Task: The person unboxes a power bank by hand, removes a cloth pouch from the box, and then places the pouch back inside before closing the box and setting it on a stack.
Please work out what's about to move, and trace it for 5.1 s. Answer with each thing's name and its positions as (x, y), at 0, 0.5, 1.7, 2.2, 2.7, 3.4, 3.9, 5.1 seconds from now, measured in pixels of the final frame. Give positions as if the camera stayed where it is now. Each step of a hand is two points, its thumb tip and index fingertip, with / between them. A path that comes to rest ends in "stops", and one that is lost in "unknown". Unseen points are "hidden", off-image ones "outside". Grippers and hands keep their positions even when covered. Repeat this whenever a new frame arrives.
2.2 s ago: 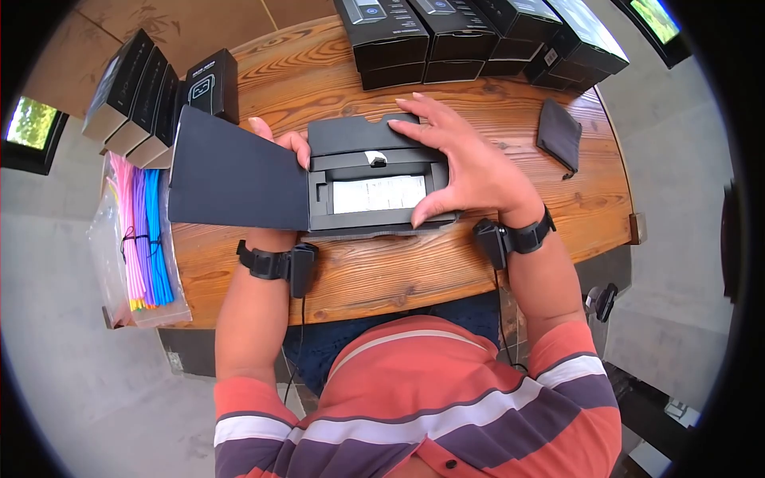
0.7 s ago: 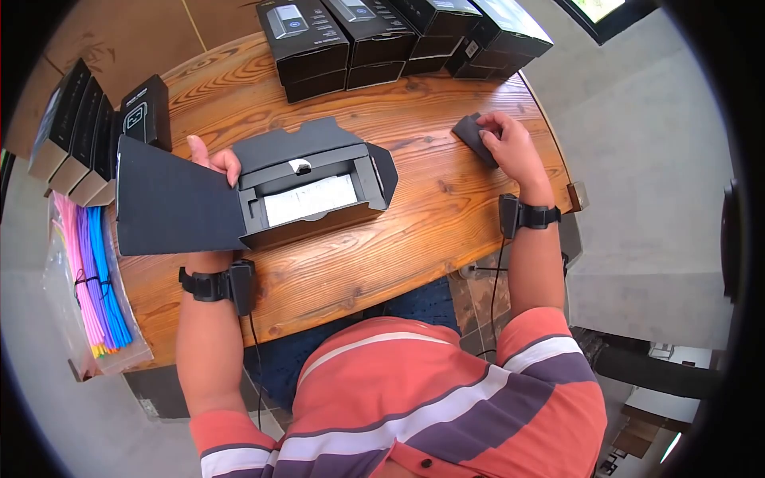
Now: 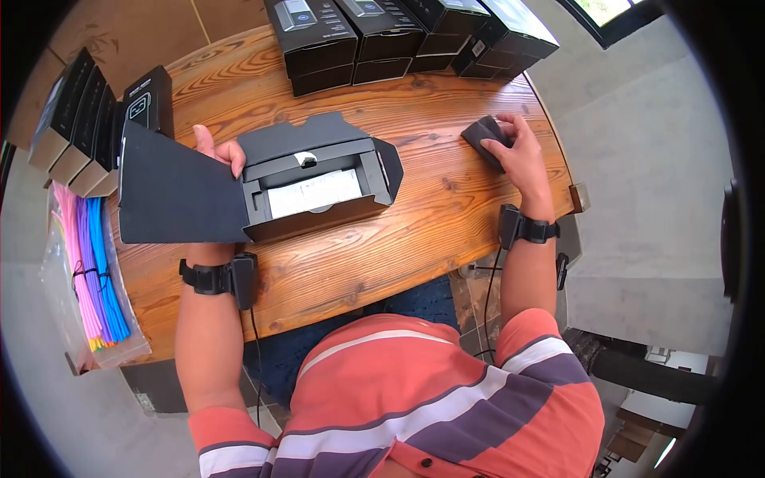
black inner box with robot logo: (314, 191) (313, 190) (312, 198) (316, 205) (327, 200) (326, 199) (324, 199) (353, 27)
dark gray cloth pouch: (486, 141) (409, 121) (313, 185) hidden hidden hidden hidden hidden
left hand: (196, 129)/(229, 173) (194, 126)/(233, 175) (172, 136)/(228, 138) (212, 138)/(248, 156) (281, 158)/(264, 146) (265, 147)/(266, 150) (264, 146)/(266, 150) (200, 130)/(233, 136)
right hand: (487, 140)/(496, 123) (425, 129)/(423, 101) (358, 179)/(344, 118) (400, 126)/(357, 111) (384, 168)/(378, 142) (378, 173)/(393, 161) (385, 180)/(391, 161) (405, 88)/(425, 49)

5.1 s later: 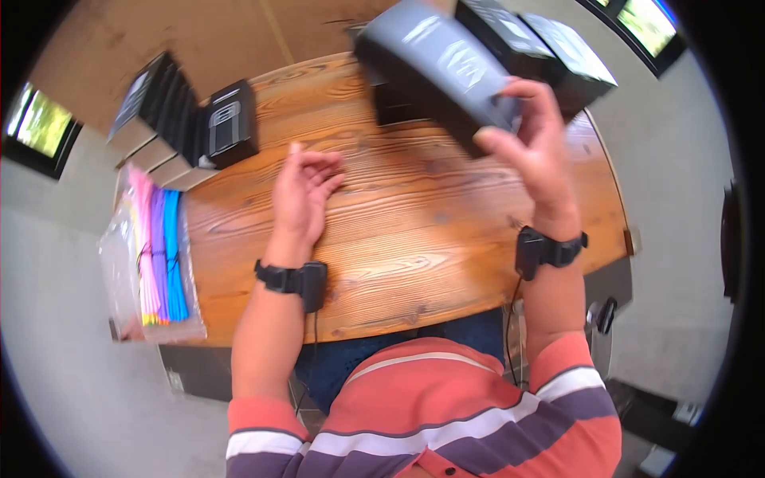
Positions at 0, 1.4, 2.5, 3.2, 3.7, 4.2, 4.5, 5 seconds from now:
black inner box with robot logo: (436, 72) (454, 40) (459, 40) (423, 95) (419, 110) (412, 146) (410, 166) (418, 157)
black printed box sleeve: (145, 102) (145, 102) (145, 102) (145, 102) (135, 93) (247, 174) (249, 196) (275, 194)
left hand: (291, 147)/(322, 156) (267, 141)/(246, 133) (224, 155)/(201, 134) (149, 115)/(94, 128) (113, 114)/(88, 128) (184, 225)/(171, 155) (188, 253)/(175, 168) (219, 254)/(194, 173)
right hand: (481, 134)/(497, 97) (398, 179)/(401, 180) (481, 48)/(499, 72) (492, 116)/(474, 93) (487, 127)/(466, 100) (487, 127)/(454, 108) (478, 130)/(446, 119) (476, 124)/(449, 110)

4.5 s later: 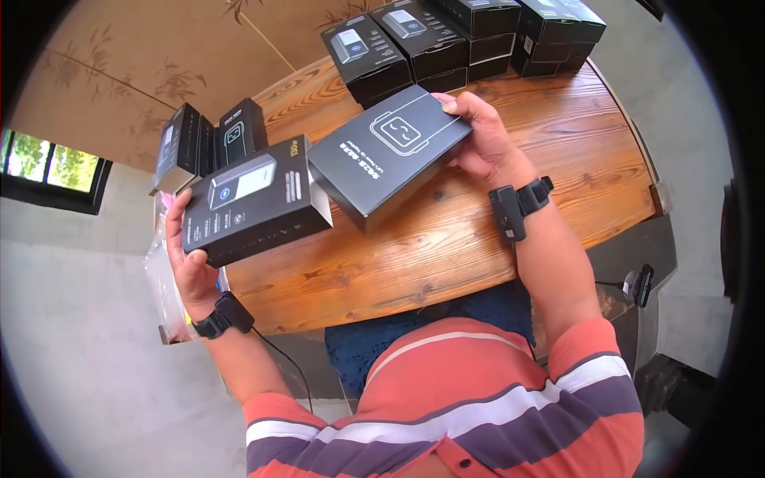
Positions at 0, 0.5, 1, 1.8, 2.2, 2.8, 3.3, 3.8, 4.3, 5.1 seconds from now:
black inner box with robot logo: (388, 149) (397, 140) (396, 128) hidden hidden hidden hidden hidden hidden hidden
black printed box sleeve: (255, 201) (276, 196) (282, 186) (328, 196) (336, 183) (385, 65) (496, 103) (620, 133) (607, 118) (600, 116)
left hand: (201, 252)/(188, 188) (225, 250)/(204, 189) (237, 250)/(214, 191) (272, 207)/(268, 176) (264, 200)/(261, 166) (280, 190)/(308, 171) (293, 185)/(313, 179) (306, 184)/(319, 180) (311, 185)/(321, 182) (312, 185)/(322, 182)
right hand: (449, 101)/(420, 97) (449, 96)/(423, 88) (446, 97)/(423, 92) (374, 174)/(367, 164) (389, 157)/(377, 147) (478, 79)/(463, 70) (572, 109)/(558, 93) (645, 152)/(643, 155) (641, 116)/(655, 116) (578, 34)/(590, 13)

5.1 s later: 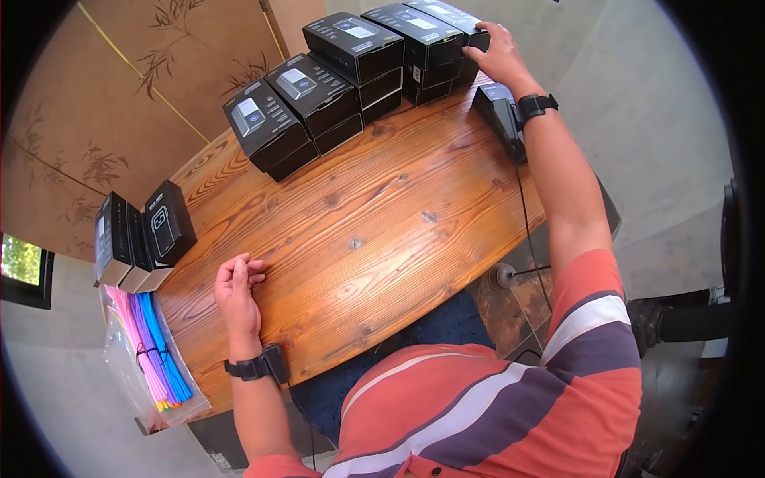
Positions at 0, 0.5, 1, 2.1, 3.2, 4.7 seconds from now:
black sleeved power bank box: (454, 22) (459, 25) (473, 27) (520, 105) stops
black inner box with robot logo: (467, 63) (467, 63) (467, 63) (467, 63) outside (350, 237)
left hand: (237, 261)/(246, 256) (237, 262)/(246, 256) (238, 262)/(247, 256) (239, 262)/(247, 256) (218, 258)/(224, 250) (105, 263)/(109, 265)
right hand: (466, 47)/(477, 22) (475, 46)/(491, 27) (484, 44)/(509, 27) (479, 41)/(495, 24) (498, 15)/(508, 3) (448, 247)/(430, 200)

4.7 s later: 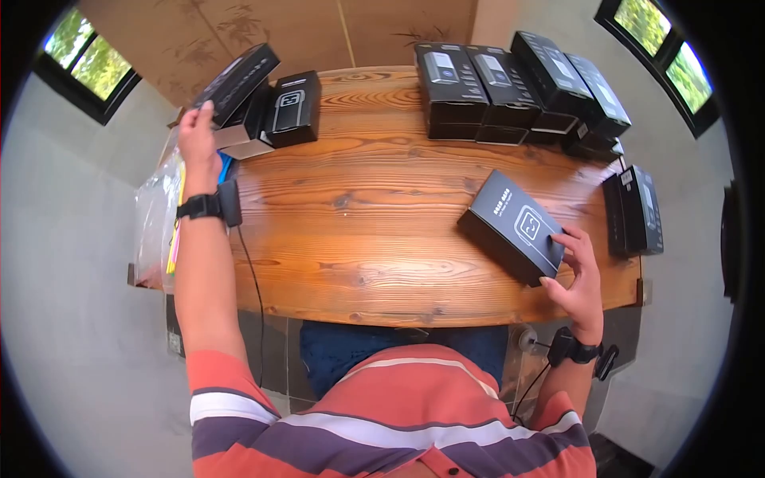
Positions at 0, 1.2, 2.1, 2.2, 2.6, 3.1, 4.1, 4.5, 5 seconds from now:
black inner box with robot logo: (514, 226) (525, 264) (506, 255) (514, 266) hidden hidden hidden hidden hidden
black printed box sleeve: (235, 84) (389, 210) (398, 212) (423, 229) (454, 242) (548, 230) (600, 243) stops
left hand: (209, 105)/(211, 110) (326, 194)/(326, 199) (359, 194)/(362, 164) (389, 213)/(388, 176) (426, 230)/(417, 186) (434, 246)/(436, 225) (401, 244)/(404, 236) (389, 259)/(393, 248) (379, 262)/(383, 253)
right hand: (548, 282)/(557, 237) (563, 309)/(558, 258) (529, 310)/(538, 255) (514, 311)/(526, 252) (499, 307)/(515, 251) (569, 296)/(590, 257) (607, 287)/(627, 268) (633, 263)/(650, 255) (615, 143)/(616, 130)

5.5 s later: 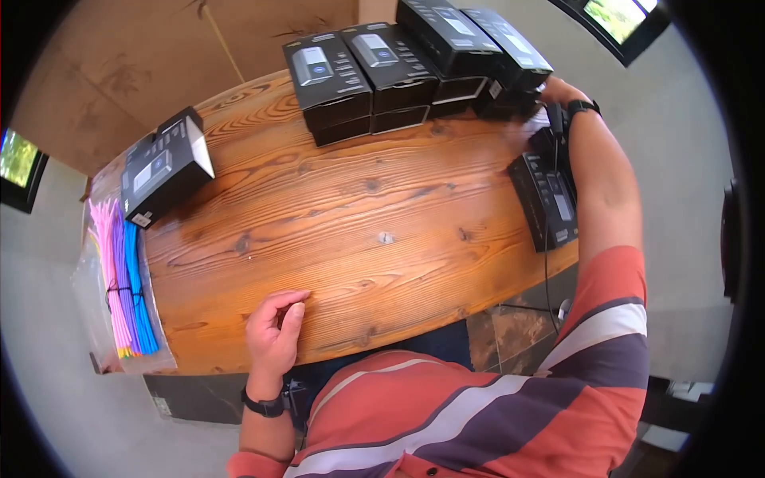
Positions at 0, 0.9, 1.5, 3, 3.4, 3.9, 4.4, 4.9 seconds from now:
black inner box with robot logo: (530, 103) (559, 90) (409, 259) (417, 259) hidden hidden hidden hidden
black printed box sleeve: (169, 171) (154, 178) (230, 220) (343, 246) (366, 253) (468, 197) (556, 189) (556, 160)
left hand: (296, 304)/(300, 294) (142, 223)/(136, 224) (172, 248)/(185, 253) (293, 260)/(272, 227) (325, 269)/(300, 230) (299, 287)/(276, 246) (282, 291)/(263, 257) (280, 294)/(267, 263)
right hand: (535, 99)/(531, 77) (604, 151)/(603, 101) (479, 303)/(461, 241) (434, 303)/(440, 233) (428, 310)/(444, 232) (489, 263)/(525, 215) (549, 236)/(598, 213) (548, 203)/(594, 182)

